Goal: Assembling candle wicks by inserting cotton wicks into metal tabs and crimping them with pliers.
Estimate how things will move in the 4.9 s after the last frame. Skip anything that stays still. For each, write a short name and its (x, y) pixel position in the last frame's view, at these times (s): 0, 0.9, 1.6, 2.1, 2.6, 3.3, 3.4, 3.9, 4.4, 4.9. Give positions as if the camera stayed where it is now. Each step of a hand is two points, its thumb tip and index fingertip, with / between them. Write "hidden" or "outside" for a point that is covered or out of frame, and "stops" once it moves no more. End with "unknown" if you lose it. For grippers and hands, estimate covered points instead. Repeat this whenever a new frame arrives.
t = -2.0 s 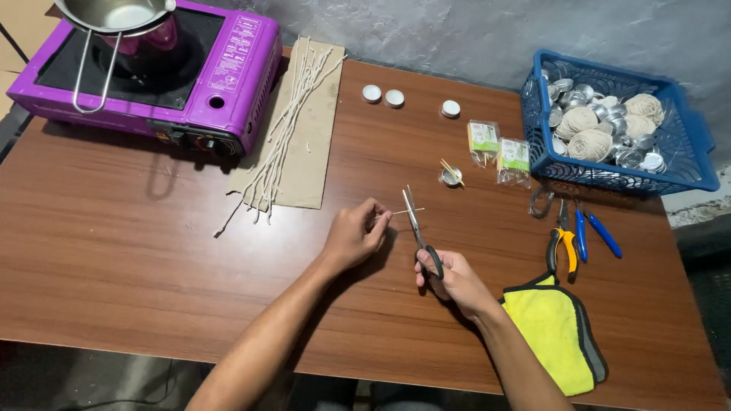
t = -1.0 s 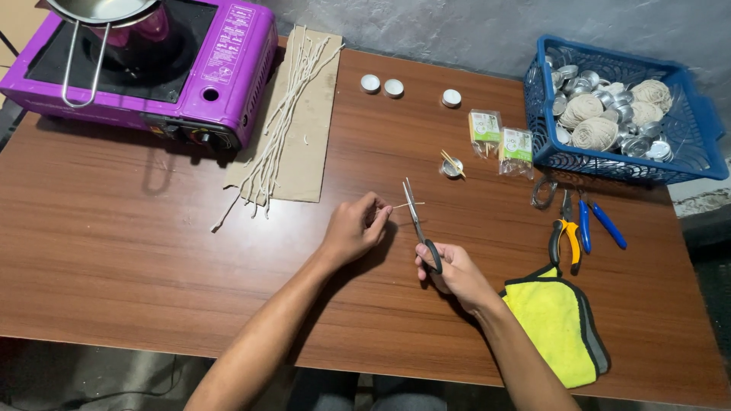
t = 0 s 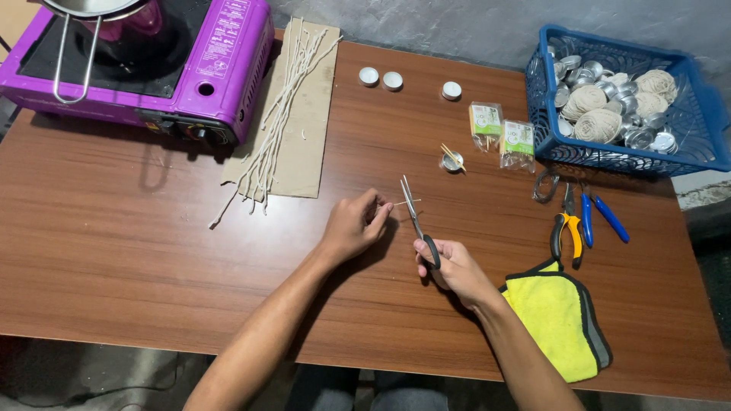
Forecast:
black-handled scissors: (418, 227) (420, 228) (489, 213) (644, 240) (644, 280) (631, 278) stops
length of waxed cotton wick: (399, 203) (394, 198) (297, 151) stops
short wick snippet: (417, 200) (404, 210) stops
left hand: (390, 209)/(385, 208) (387, 203)/(385, 201) (288, 158)/(283, 161) (305, 162)/(302, 160) (311, 167)/(307, 165) stops
right hand: (415, 240)/(418, 262) (419, 238)/(418, 264) (469, 218)/(476, 220) (609, 252)/(642, 250) (621, 280)/(647, 286) (585, 233)/(588, 226) (534, 211)/(532, 204) (494, 156)/(488, 146) (491, 145)/(493, 143) (493, 147)/(490, 148)

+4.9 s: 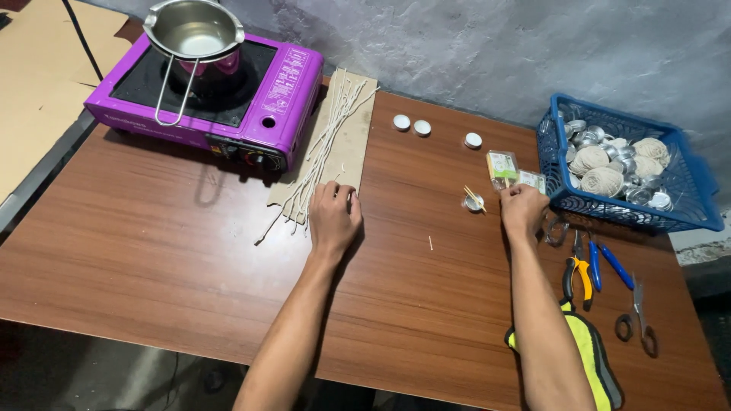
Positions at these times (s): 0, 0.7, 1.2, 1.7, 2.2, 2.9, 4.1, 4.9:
short wick snippet: (431, 243) (431, 243) (431, 243) (431, 243) (431, 243) (431, 243) (431, 243) (460, 236)
pair of wooden toothpicks: (507, 184) (468, 229) (445, 245) (445, 247) (447, 248) (447, 248) (438, 227) (445, 234)
left hand: (351, 196)/(352, 194) (394, 212)/(396, 204) (429, 242)/(433, 237) (430, 244)/(434, 242) (435, 243)/(438, 241) (433, 248)/(436, 243) (421, 228)/(424, 229) (434, 236)/(435, 238)
right hand: (510, 192)/(507, 193) (482, 242)/(480, 239) (460, 251)/(461, 248) (459, 252)/(458, 249) (460, 254)/(456, 251) (461, 251)/(455, 249) (435, 247)/(439, 243) (467, 236)/(462, 236)

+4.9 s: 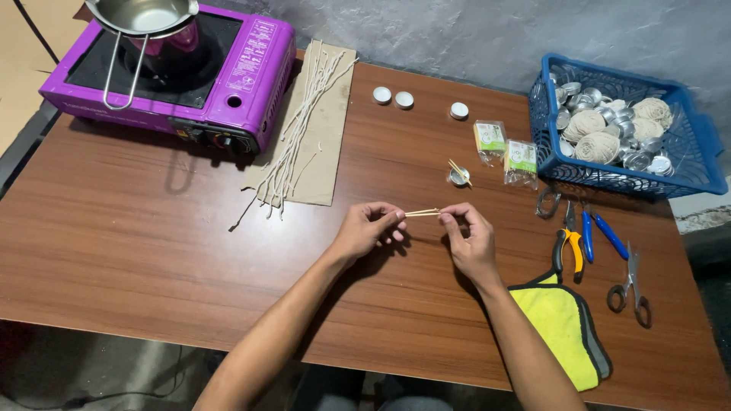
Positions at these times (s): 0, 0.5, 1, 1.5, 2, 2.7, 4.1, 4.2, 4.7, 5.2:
short wick snippet: (439, 213) (420, 217) (418, 218) (419, 225) (420, 233) (420, 233) (420, 234) (422, 231) (424, 230) hidden
pair of wooden toothpicks: (420, 212) (425, 218) (422, 219) (416, 224) (413, 228) (418, 229) stops
left hand: (408, 215)/(411, 217) (408, 219)/(410, 220) (407, 219)/(409, 222) (403, 226)/(409, 227) (403, 227)/(408, 230) (410, 230)/(416, 220) (406, 238)/(408, 240) (405, 235)/(409, 235) stops
right hand: (445, 213)/(440, 213) (424, 221)/(420, 222) (423, 222)/(419, 213) (424, 229)/(419, 219) (426, 233)/(419, 228) (425, 230)/(420, 228) (425, 234)/(418, 231) (426, 232)/(421, 228) (428, 233)/(423, 230) (425, 229)/(420, 224)

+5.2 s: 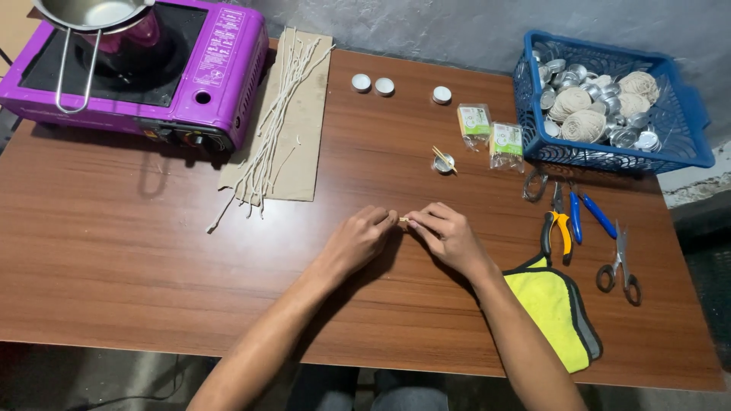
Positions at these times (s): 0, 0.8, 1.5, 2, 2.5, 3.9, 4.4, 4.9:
coil of thin wire: (535, 185) (530, 190) (424, 252) (417, 248) (419, 251) (426, 245) hidden hidden
left hand: (388, 226)/(392, 223) (384, 221)/(386, 222) (388, 225)/(390, 222) (393, 231)/(394, 225) (392, 229)/(394, 224) (401, 224)/(403, 234) stops
right hand: (410, 221)/(404, 217) (541, 178)/(549, 175) (427, 228)/(425, 221) (419, 227)/(411, 216) (420, 225)/(412, 215) (419, 226)/(415, 219) stops

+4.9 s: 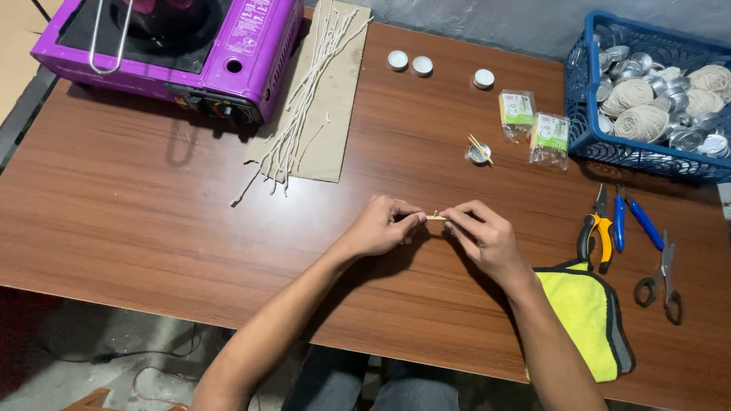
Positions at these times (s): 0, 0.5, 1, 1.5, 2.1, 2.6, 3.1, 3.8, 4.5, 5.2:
pair of wooden toothpicks: (435, 218) (435, 215) (433, 209) (435, 214) (436, 218) (436, 217) (438, 217) (442, 212) (440, 213) (448, 230)
coil of thin wire: hidden hidden (446, 229) (452, 242) (455, 215) (452, 236) (449, 230) (464, 207) (453, 231) (459, 202)
left hand: (421, 216)/(427, 226) (421, 215)/(430, 210) (418, 210)/(426, 205) (418, 215)/(426, 226) (422, 216)/(428, 225) (420, 216)/(428, 222) (423, 217)/(434, 218) (424, 221)/(430, 210) (414, 224)/(423, 213) (418, 228)/(427, 230)
right hand: (447, 222)/(440, 212) (443, 220)/(437, 215) (443, 219)/(440, 207) (450, 220)/(444, 213) (451, 217)/(443, 216) (449, 222)/(444, 218) (448, 223)/(446, 219) (457, 216)/(449, 213) (453, 219)/(449, 213) (459, 220)/(457, 217)

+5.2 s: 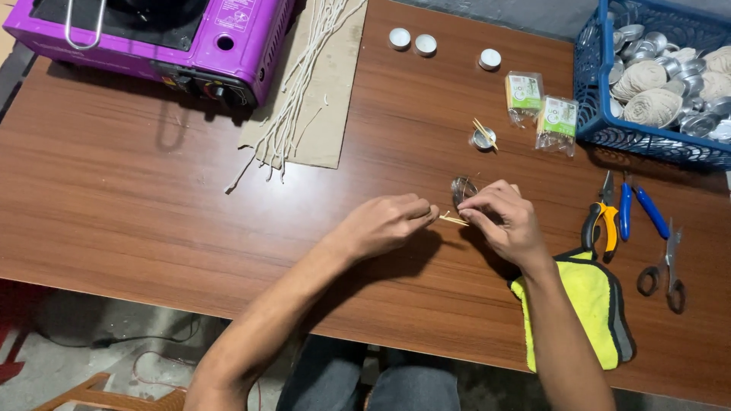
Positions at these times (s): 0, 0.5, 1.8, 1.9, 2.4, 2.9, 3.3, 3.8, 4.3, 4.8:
short wick snippet: (447, 215) (444, 196) (447, 214) (448, 214) (440, 194) (448, 212) (440, 192) stops
pair of wooden toothpicks: (451, 219) (447, 197) (454, 217) (452, 219) (443, 196) (453, 217) (443, 195) stops
coil of thin wire: (464, 191) hidden hidden hidden (501, 203) (500, 199) (500, 196) (472, 201) (481, 204) (481, 204)
blue wire cutters: (635, 205) (635, 205) (635, 205) (635, 205) (635, 205) (635, 205) (635, 205) (635, 205) (638, 200) (650, 196)
left hand: (420, 217)/(430, 219) (423, 203)/(426, 196) (424, 214)/(428, 216) (426, 216)/(428, 217) (423, 201)/(424, 195) (427, 213)/(429, 213) (422, 200)/(422, 197) (427, 194)/(425, 193) (418, 192)/(426, 191) (417, 194)/(423, 196)
right hand: (463, 209)/(461, 205) (461, 210)/(458, 205) (461, 204)/(458, 204) (461, 207)/(460, 207) (455, 219)/(449, 212) (464, 206)/(462, 205) (454, 217)/(451, 214) (488, 198)/(480, 190) (628, 197)/(636, 202) (649, 203)/(650, 210)

